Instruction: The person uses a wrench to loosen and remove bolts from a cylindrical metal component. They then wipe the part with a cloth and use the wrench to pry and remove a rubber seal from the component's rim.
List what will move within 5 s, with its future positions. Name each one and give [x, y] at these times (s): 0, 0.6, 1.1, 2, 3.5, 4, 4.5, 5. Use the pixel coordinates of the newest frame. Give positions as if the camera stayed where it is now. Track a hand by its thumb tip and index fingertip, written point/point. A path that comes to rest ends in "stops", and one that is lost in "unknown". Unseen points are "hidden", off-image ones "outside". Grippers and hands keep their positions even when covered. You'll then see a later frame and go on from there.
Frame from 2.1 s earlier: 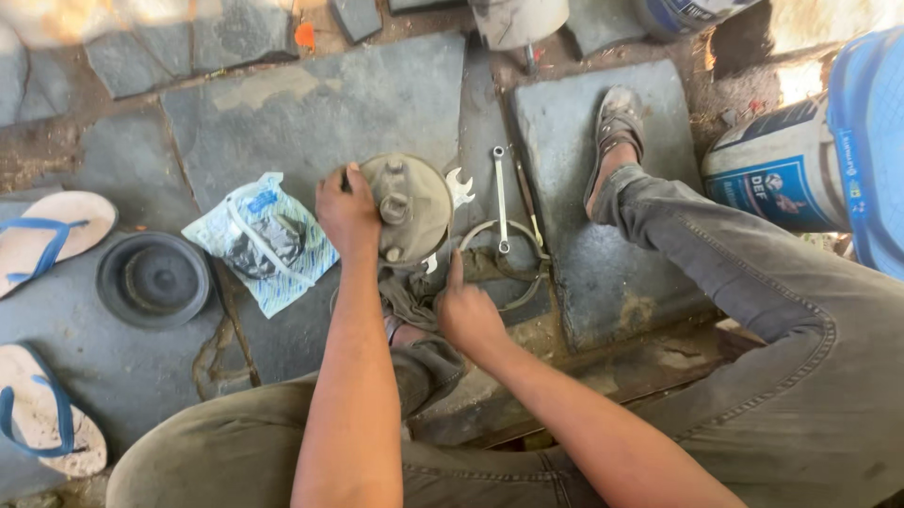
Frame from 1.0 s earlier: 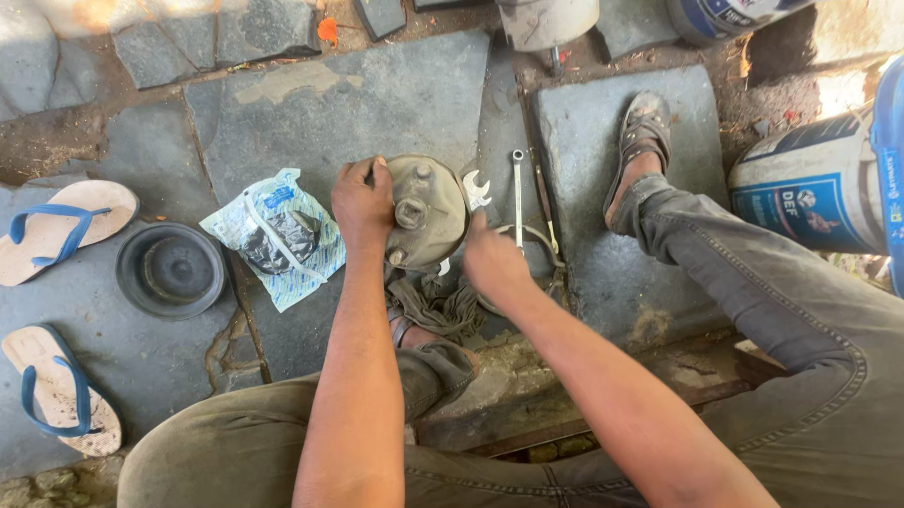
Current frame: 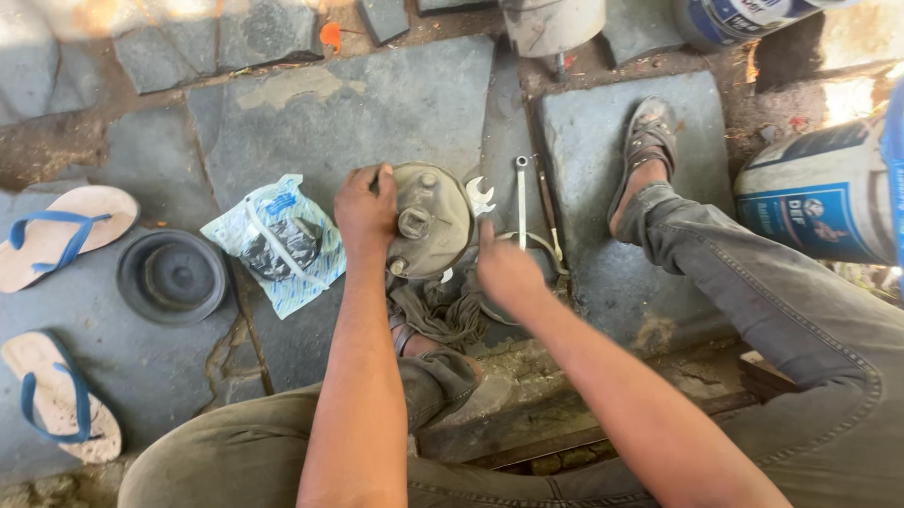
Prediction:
round metal brake chamber housing: [425, 220] [425, 215] [424, 220] [421, 221] [403, 200] [407, 209] stops
left hand: [386, 165]/[382, 166] [390, 161]/[387, 160] [398, 157]/[393, 160] [402, 159]/[394, 155] [345, 171]/[356, 175] [349, 171]/[361, 179] [351, 163]/[365, 170] [351, 163]/[363, 175]
right hand: [491, 257]/[493, 222] [495, 241]/[490, 212] [498, 262]/[495, 229] [510, 198]/[504, 199] [466, 285]/[479, 233] [469, 241]/[480, 193] [484, 253]/[489, 219] [475, 231]/[480, 195]

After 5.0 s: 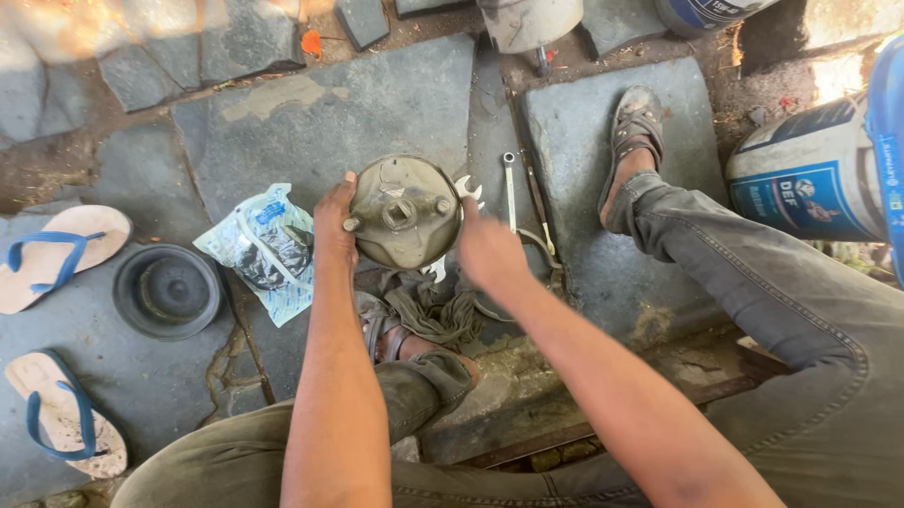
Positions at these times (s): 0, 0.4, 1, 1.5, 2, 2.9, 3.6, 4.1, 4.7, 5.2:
round metal brake chamber housing: [405, 212] [404, 210] [409, 201] [420, 223] [426, 201] [438, 235] [421, 221] stops
flat blue metal scraper blade: hidden [506, 179] [495, 128] [520, 150] [496, 146] [493, 149] [485, 155] [472, 148] [453, 113] [445, 128]
left hand: [346, 172]/[359, 183] [345, 174]/[360, 180] [393, 202]/[384, 208] [436, 241]/[420, 226] [437, 206]/[424, 222] [434, 195]/[416, 224] [406, 152]/[398, 198] [401, 155]/[398, 197] [370, 144]/[396, 171] [376, 143]/[404, 170]
right hand: [471, 232]/[474, 197] [501, 207]/[496, 206] [497, 159]/[483, 155] [504, 167]/[506, 159] [470, 167]/[469, 164] [469, 188]/[466, 180] [454, 179]/[458, 178] [453, 180]/[454, 181] [424, 154]/[440, 167] [417, 187]/[440, 194]

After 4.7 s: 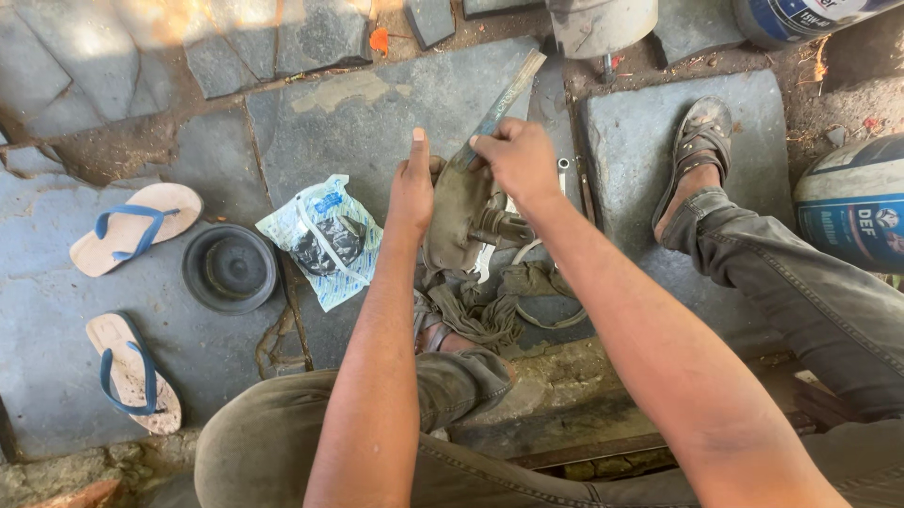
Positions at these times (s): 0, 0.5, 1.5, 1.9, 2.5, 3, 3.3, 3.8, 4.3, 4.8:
round metal brake chamber housing: [459, 212] [458, 217] [470, 195] [469, 190] [475, 205] [474, 205] [473, 200] [475, 200] [472, 205] [458, 207]
flat blue metal scraper blade: [500, 109] [492, 123] [500, 191] [507, 191] [526, 265] [513, 262] [497, 273] [492, 242] [487, 212] [482, 182]
left hand: [417, 135]/[437, 164] [422, 135]/[444, 164] [461, 141]/[459, 161] [465, 143]/[463, 160] [462, 144]/[459, 163] [462, 148]/[458, 169] [459, 139]/[459, 161] [464, 138]/[460, 162] [464, 140]/[462, 163] [431, 203]/[436, 232]
right hand: [469, 148]/[482, 162] [460, 179]/[482, 188] [462, 240]/[467, 218] [461, 230]/[468, 215] [482, 253]/[484, 247] [482, 259]/[477, 252] [469, 281]/[472, 270] [462, 293]/[451, 280] [452, 279]/[461, 268] [475, 226]/[488, 215]

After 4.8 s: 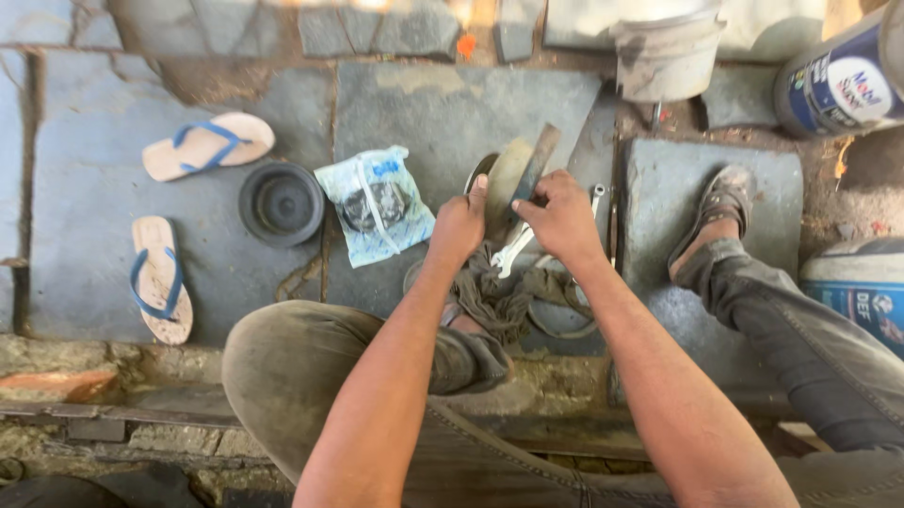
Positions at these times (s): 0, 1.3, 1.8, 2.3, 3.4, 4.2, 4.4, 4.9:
flat blue metal scraper blade: [535, 165] [575, 132] [577, 143] [565, 149] hidden [531, 213] [569, 192] [542, 182]
left hand: [484, 175]/[477, 208] [500, 131]/[501, 169] [510, 137]/[506, 185] [516, 139]/[508, 172] [505, 141]/[508, 161] [516, 165]/[510, 192] [514, 163]/[501, 190] [486, 132]/[475, 158]
right hand: [519, 203]/[533, 196] [523, 163]/[519, 181] [521, 181]/[531, 181] [525, 189]/[530, 182] [495, 217]/[510, 187] [514, 223]/[518, 212] [526, 209]/[532, 183] [511, 199]/[514, 179]

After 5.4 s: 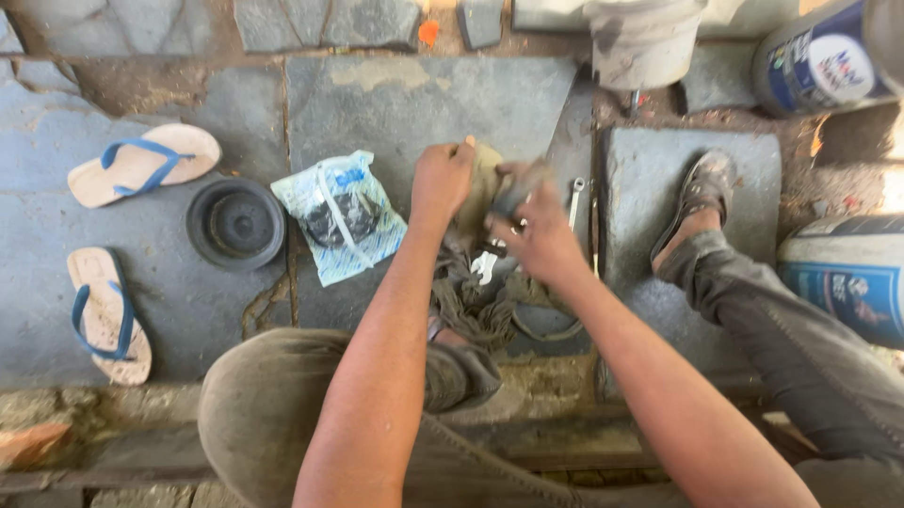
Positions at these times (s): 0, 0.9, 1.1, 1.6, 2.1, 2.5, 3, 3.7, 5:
round metal brake chamber housing: [476, 193] [478, 197] [475, 197] [478, 195] [480, 204] [483, 194] [505, 188] [505, 329] [603, 281]
flat blue metal scraper blade: [518, 192] hidden hidden hidden [572, 188] [609, 222] [597, 300] stops
dirty olive cloth rag: [473, 303] [473, 303] [473, 303] [473, 303] [473, 303] [473, 303] [489, 291] hidden [809, 371]
left hand: [467, 141]/[462, 170] [454, 142]/[450, 165] [454, 142]/[448, 166] [453, 145]/[451, 165] [452, 149]/[449, 171] [466, 143]/[470, 158] [495, 143]/[497, 160] [471, 273]/[530, 266] [513, 276]/[569, 245]
right hand: [492, 216]/[499, 201] [497, 221]/[509, 202] [500, 227]/[500, 214] [495, 216]/[497, 205] [528, 187]/[532, 177] [585, 246]/[583, 261] [495, 326]/[485, 315] [519, 363]/[530, 327] [714, 280]/[710, 253]

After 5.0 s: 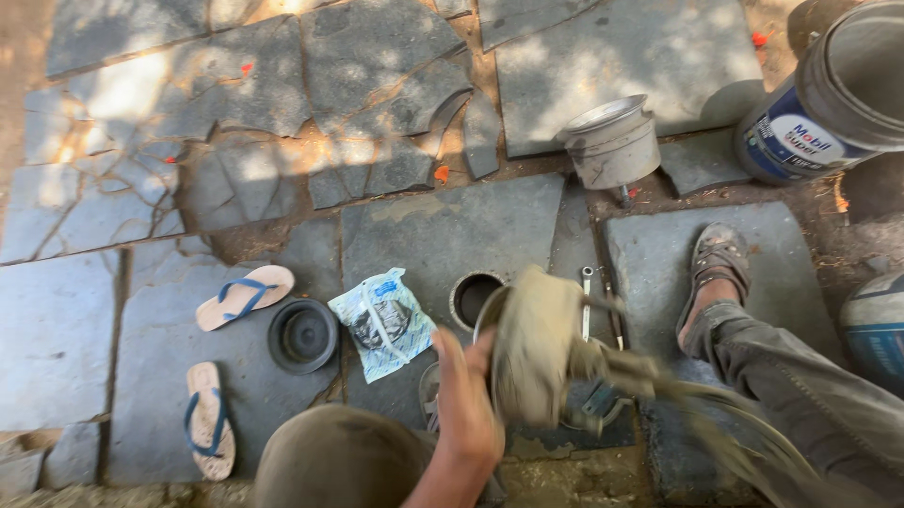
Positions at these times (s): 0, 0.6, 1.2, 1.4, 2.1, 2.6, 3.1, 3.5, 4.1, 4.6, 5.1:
round metal brake chamber housing: [534, 347] [533, 380] [528, 403] [520, 396] [526, 412] [534, 433] [548, 366] [535, 385] [524, 402] [526, 425] [555, 370]
dirty olive cloth rag: [678, 409] [655, 481] outside outside outside outside [619, 405] outside outside outside [575, 473]
left hand: [434, 341]/[516, 321] [445, 318]/[526, 333] [469, 348]/[534, 380] [473, 342]/[535, 373] [461, 354]/[533, 357] [405, 385]/[529, 401] [449, 354]/[513, 336] [448, 351]/[514, 320] [449, 353]/[532, 329] [438, 376]/[543, 359] [463, 368]/[514, 334]
right hand: [724, 358]/[717, 330] [608, 378]/[580, 347] [553, 360]/[552, 347] [527, 408]/[517, 390] [544, 375]/[542, 355] [620, 370]/[599, 355] [637, 288]/[630, 281] [551, 344]/[529, 337] [537, 370]/[506, 369] [552, 386]/[524, 371] [610, 323]/[604, 302]

